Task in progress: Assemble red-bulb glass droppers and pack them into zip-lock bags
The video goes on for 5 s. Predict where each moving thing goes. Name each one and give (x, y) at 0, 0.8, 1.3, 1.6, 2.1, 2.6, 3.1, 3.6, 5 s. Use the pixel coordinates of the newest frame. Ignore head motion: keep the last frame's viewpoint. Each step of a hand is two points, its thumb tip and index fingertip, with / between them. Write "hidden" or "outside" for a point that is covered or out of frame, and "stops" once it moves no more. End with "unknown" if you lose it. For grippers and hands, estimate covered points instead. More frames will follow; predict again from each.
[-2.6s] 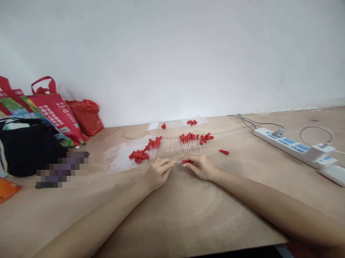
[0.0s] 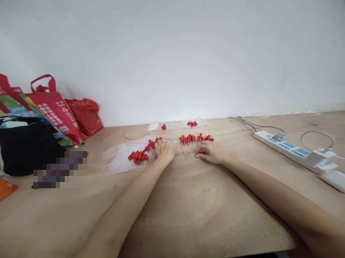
red rubber bulb: (202, 153) (190, 160) (187, 162) (188, 165) (187, 168) (192, 145) (200, 132) hidden hidden
clear glass dropper tube: hidden (175, 162) (178, 164) (178, 166) (178, 169) (182, 153) (199, 143) hidden hidden
red rubber bulb: hidden hidden hidden hidden hidden hidden hidden (205, 142) (189, 160)
left hand: (172, 146)/(169, 147) (173, 163)/(177, 162) (174, 165)/(179, 163) (175, 167)/(180, 166) (177, 170)/(181, 169) (176, 164)/(176, 156) (169, 158)/(167, 156) (169, 154)/(166, 152) (171, 164)/(179, 162)
right hand: (196, 157)/(198, 155) (187, 163)/(187, 159) (185, 166)/(183, 166) (185, 168)/(183, 168) (183, 172)/(183, 170) (188, 147)/(189, 143) (197, 134)/(198, 133) (202, 144)/(204, 143) (188, 163)/(188, 163)

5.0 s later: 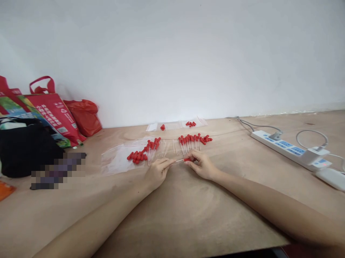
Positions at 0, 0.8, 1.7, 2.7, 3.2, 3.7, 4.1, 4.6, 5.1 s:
red rubber bulb: (188, 160) (188, 162) (187, 167) (199, 131) hidden hidden hidden hidden hidden
clear glass dropper tube: (177, 162) (179, 164) (178, 168) (199, 142) hidden hidden hidden hidden hidden
red rubber bulb: hidden hidden hidden hidden hidden (205, 141) (204, 146) (193, 159) (187, 165)
left hand: (170, 164)/(178, 162) (170, 167)/(179, 163) (173, 169)/(181, 168) (169, 154)/(166, 151) (170, 150)/(166, 150) (168, 149)/(166, 148) (168, 146)/(165, 147) (168, 166)/(170, 166) (173, 168)/(176, 169)
right hand: (187, 162)/(187, 163) (186, 165)/(183, 166) (183, 171)/(181, 171) (196, 135)/(196, 131) (203, 141)/(205, 140) (208, 146)/(205, 138) (203, 149)/(202, 143) (191, 161)/(192, 157) (184, 168)/(182, 167)

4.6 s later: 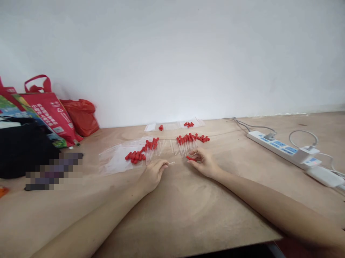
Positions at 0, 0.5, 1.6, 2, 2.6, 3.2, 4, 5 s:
red rubber bulb: (191, 158) (185, 165) (185, 170) (183, 171) (207, 140) hidden hidden hidden
clear glass dropper tube: (170, 163) (175, 166) (176, 170) (176, 171) (199, 146) hidden hidden hidden
red rubber bulb: hidden hidden hidden hidden hidden (209, 138) (184, 160) (184, 168)
left hand: (166, 166)/(169, 166) (171, 168)/(174, 169) (174, 171)/(177, 173) (174, 172)/(176, 175) (165, 155)/(163, 152) (166, 147)/(163, 145) (163, 169)/(168, 167) (168, 170)/(176, 167)
right hand: (189, 161)/(190, 157) (182, 167)/(180, 167) (183, 174)/(179, 172) (180, 174)/(177, 174) (203, 141)/(205, 140) (205, 137)/(208, 139) (185, 162)/(180, 160) (181, 170)/(179, 171)

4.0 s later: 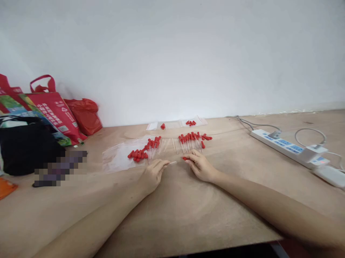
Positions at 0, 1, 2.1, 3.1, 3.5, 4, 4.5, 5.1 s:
red rubber bulb: (186, 158) (186, 166) (190, 144) (207, 135) hidden hidden hidden hidden
clear glass dropper tube: (170, 163) (176, 166) (181, 156) hidden hidden hidden hidden hidden
red rubber bulb: hidden hidden hidden hidden hidden (206, 137) (206, 142) (189, 159)
clear glass dropper tube: hidden hidden hidden hidden hidden hidden (170, 155) (178, 160)
left hand: (165, 167)/(170, 165) (170, 168)/(178, 166) (172, 162)/(173, 157) (164, 151)/(162, 153) (166, 149)/(164, 149) (165, 144)/(164, 144) (161, 158)/(169, 155) (169, 162)/(175, 163)
right hand: (187, 161)/(182, 159) (183, 168)/(181, 169) (186, 149)/(184, 142) (204, 138)/(205, 138) (205, 137)/(203, 136) (205, 136)/(203, 135) (204, 144)/(202, 140) (188, 161)/(185, 161)

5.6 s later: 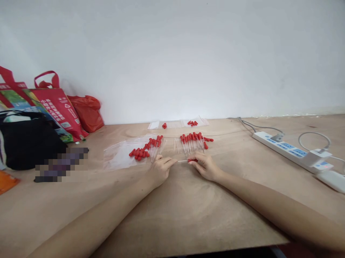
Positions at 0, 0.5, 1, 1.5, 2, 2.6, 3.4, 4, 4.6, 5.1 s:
red rubber bulb: (192, 161) (191, 166) (190, 167) (214, 140) hidden hidden hidden hidden hidden hidden
clear glass dropper tube: (181, 161) (181, 166) (180, 167) (207, 136) hidden hidden hidden hidden hidden hidden
red rubber bulb: hidden hidden hidden hidden hidden (213, 136) (209, 138) (200, 141) (187, 157) (189, 162)
clear glass dropper tube: hidden hidden hidden hidden hidden hidden hidden (172, 144) (175, 158) (178, 163)
left hand: (169, 164)/(178, 162) (172, 166)/(180, 167) (175, 167)/(181, 168) (168, 158)/(167, 151) (169, 154)/(166, 150) (171, 144)/(172, 140) (170, 140)/(163, 138) (166, 146)/(166, 146) (167, 162)/(172, 160) (167, 165)/(176, 164)
right hand: (191, 162)/(187, 163) (188, 169)/(186, 169) (186, 170)/(184, 170) (210, 138)/(211, 141) (214, 139)/(212, 138) (213, 139)/(213, 137) (207, 141)/(205, 138) (200, 145)/(197, 142) (186, 160)/(183, 159) (186, 164)/(185, 165)

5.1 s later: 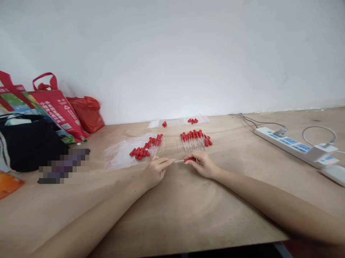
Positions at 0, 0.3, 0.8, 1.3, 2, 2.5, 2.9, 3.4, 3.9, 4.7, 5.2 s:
red rubber bulb: (189, 160) (190, 161) (189, 165) (203, 148) (214, 134) (216, 137) (220, 139) hidden hidden hidden hidden
clear glass dropper tube: (178, 161) (178, 163) (179, 165) (179, 154) (207, 133) (208, 134) (211, 135) hidden hidden hidden hidden
red rubber bulb: hidden hidden hidden hidden hidden (211, 133) (174, 154) (172, 158) (171, 158) (170, 153) (171, 153)
left hand: (167, 164)/(176, 162) (168, 165)/(176, 163) (174, 167)/(179, 167) (173, 160)/(174, 147) (168, 160)/(168, 153) (170, 160)/(170, 155) (178, 153)/(180, 156) (173, 151)/(175, 151) (175, 153)/(174, 150) (176, 154)/(174, 154) (175, 155)/(176, 152)
right hand: (186, 162)/(185, 163) (186, 165)/(186, 166) (186, 168)/(184, 168) (188, 155)/(188, 156) (211, 134)/(211, 135) (210, 134)/(211, 136) (179, 159)/(179, 157) (218, 133)/(217, 132) (206, 139)/(205, 139) (204, 140)/(206, 144) (204, 140)/(206, 143)

